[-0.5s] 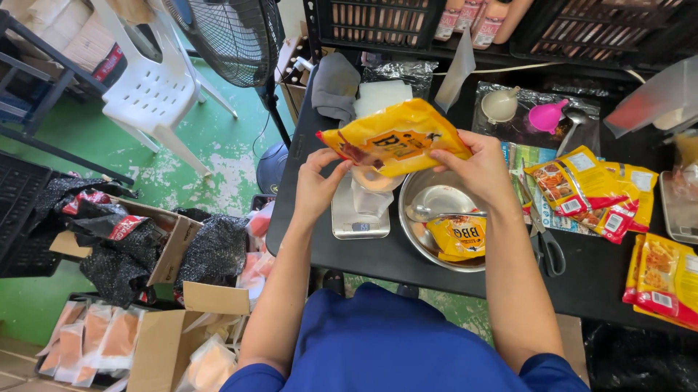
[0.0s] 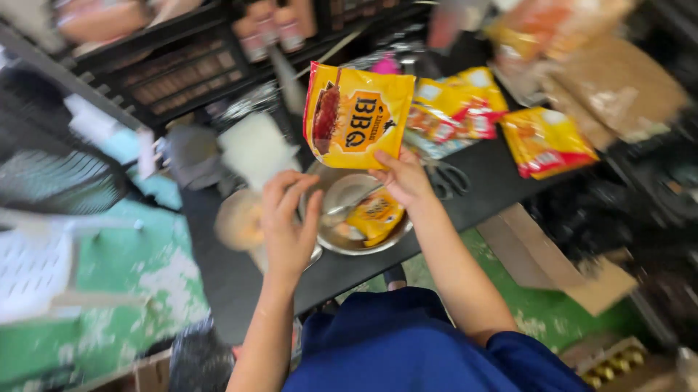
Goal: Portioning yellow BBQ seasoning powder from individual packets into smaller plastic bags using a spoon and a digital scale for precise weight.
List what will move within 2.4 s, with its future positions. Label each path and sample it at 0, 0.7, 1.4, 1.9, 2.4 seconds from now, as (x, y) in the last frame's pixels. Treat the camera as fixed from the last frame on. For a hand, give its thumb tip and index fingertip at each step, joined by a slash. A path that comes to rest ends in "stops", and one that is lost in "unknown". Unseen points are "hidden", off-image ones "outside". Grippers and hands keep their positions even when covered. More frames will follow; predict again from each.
opened yellow BBQ seasoning packet: (358, 115) (553, 150) (556, 120) stops
yellow and red seasoning packet with barcode: (436, 110) (436, 110) (436, 110) (434, 112) (411, 75)
crumpled yellow BBQ seasoning packet: (375, 217) (375, 217) (375, 217) (390, 209) (389, 196)
left hand: (319, 193)/(317, 179) (537, 134)/(520, 127) (459, 145)/(461, 138) (402, 219)/(385, 214) (385, 205)/(378, 204)
right hand: (375, 150)/(377, 143) (576, 169)/(589, 149) (474, 145)/(477, 123) (440, 124)/(454, 119) (421, 77)/(418, 66)

